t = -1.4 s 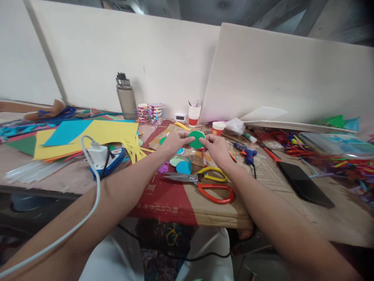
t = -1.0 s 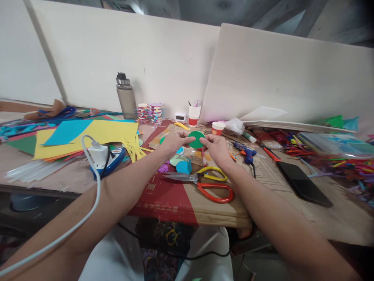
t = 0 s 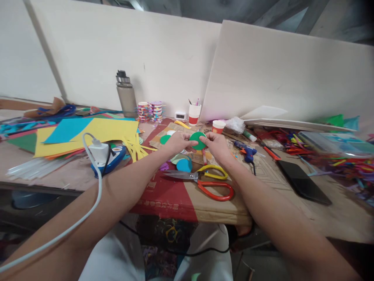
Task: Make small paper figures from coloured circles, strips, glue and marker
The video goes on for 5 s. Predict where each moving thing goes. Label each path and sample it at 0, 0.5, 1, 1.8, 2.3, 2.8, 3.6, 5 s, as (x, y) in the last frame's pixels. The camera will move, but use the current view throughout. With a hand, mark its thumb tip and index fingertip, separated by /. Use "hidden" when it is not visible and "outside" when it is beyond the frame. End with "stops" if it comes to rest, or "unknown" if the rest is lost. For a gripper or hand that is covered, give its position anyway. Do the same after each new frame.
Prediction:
blue paper disc with white rim: (183, 150) (183, 150) (183, 150) (183, 150) (183, 150) (183, 150) (183, 149) (191, 136)
left hand: (203, 143)/(197, 145) (203, 140)/(197, 144) (196, 132)/(195, 136) (202, 138)/(200, 141) (194, 129)/(196, 134) (196, 130)/(196, 138) (178, 146)/(181, 144) (190, 129)/(192, 129)
right hand: (198, 137)/(202, 141) (200, 136)/(202, 141) (203, 139)/(196, 130) (197, 139)/(198, 129) (203, 136)/(196, 137) (202, 137)/(205, 140) (201, 143)/(202, 143) (199, 142)/(192, 140)

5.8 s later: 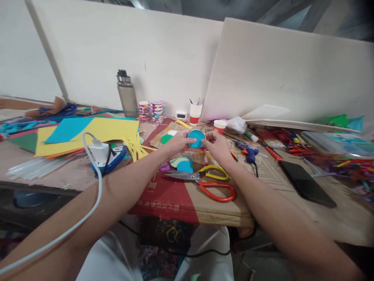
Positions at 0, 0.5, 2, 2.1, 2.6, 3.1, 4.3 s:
blue paper disc with white rim: (196, 139) (197, 137) (196, 136) (197, 137) (199, 139) (198, 140) (180, 129)
left hand: (200, 136)/(201, 134) (199, 134)/(205, 127) (192, 123)/(202, 135) (194, 125)/(203, 135) (201, 130)/(202, 134) (198, 130)/(201, 135) (172, 116)/(186, 125)
right hand: (202, 140)/(203, 139) (201, 136)/(205, 134) (204, 138)/(199, 130) (205, 138)/(200, 131) (205, 140)/(200, 133) (206, 139)/(206, 136) (196, 148)/(192, 151)

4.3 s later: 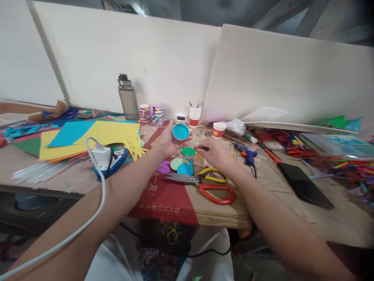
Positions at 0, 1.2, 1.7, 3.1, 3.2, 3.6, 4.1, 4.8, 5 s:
scissors with red and yellow handles: (202, 182) (206, 146) (197, 140) (196, 146) stops
left hand: (172, 120)/(187, 128) (170, 121)/(181, 124) (170, 122)/(181, 123) (172, 119)/(180, 122) (173, 120)/(182, 122) (173, 120)/(182, 121) (175, 120)/(183, 119) (177, 119)/(184, 122) (176, 119)/(183, 123)
right hand: (196, 150)/(192, 153) (201, 158)/(193, 142) (192, 143)/(194, 152) (189, 150)/(196, 158) (189, 150)/(197, 159) (189, 151)/(196, 159) (190, 151)/(196, 160) (192, 151)/(198, 162) (193, 151)/(199, 162)

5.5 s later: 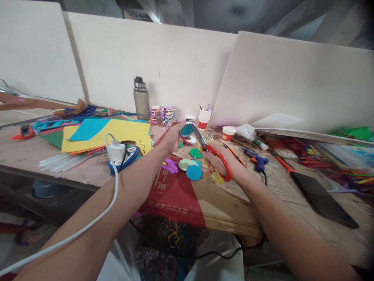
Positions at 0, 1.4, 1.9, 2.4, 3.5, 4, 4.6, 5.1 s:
scissors with red and yellow handles: (206, 148) (205, 148) (206, 148) (210, 147) (214, 146) stops
left hand: (186, 118)/(194, 123) (188, 119)/(196, 120) (191, 121)/(197, 122) (180, 115)/(185, 125) (191, 132)/(191, 129) (190, 131)/(191, 129) (189, 131)/(191, 128) (192, 133)/(192, 131)
right hand: (198, 155)/(206, 159) (201, 152)/(207, 161) (202, 155)/(206, 160) (203, 152)/(204, 151) (213, 149)/(212, 144) (214, 149)/(211, 145) (215, 149)/(212, 145) (214, 149)/(213, 141)

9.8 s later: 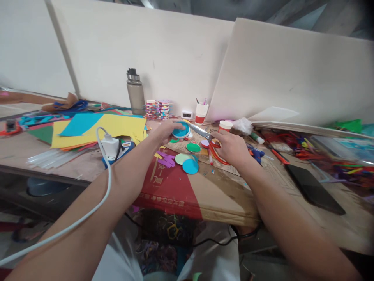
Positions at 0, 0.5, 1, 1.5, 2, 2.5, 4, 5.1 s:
blue paper disc with white rim: (181, 130) (181, 130) (180, 130) (183, 127) (196, 141) (201, 135) (209, 133) (183, 123)
scissors with red and yellow handles: (210, 139) (211, 139) (212, 139) (214, 137) (220, 131) (221, 132) (227, 128) (218, 133)
left hand: (185, 129)/(190, 126) (186, 124)/(188, 125) (186, 124)/(187, 126) (185, 120)/(185, 121) (203, 136)/(204, 135) (205, 133)/(201, 131) (199, 123)/(204, 133) (172, 111)/(185, 110)
right hand: (215, 144)/(210, 136) (215, 144)/(211, 136) (221, 144)/(211, 135) (215, 143)/(212, 137) (210, 138)/(210, 133) (209, 134)/(212, 129) (215, 134)/(217, 129) (214, 130)/(215, 142)

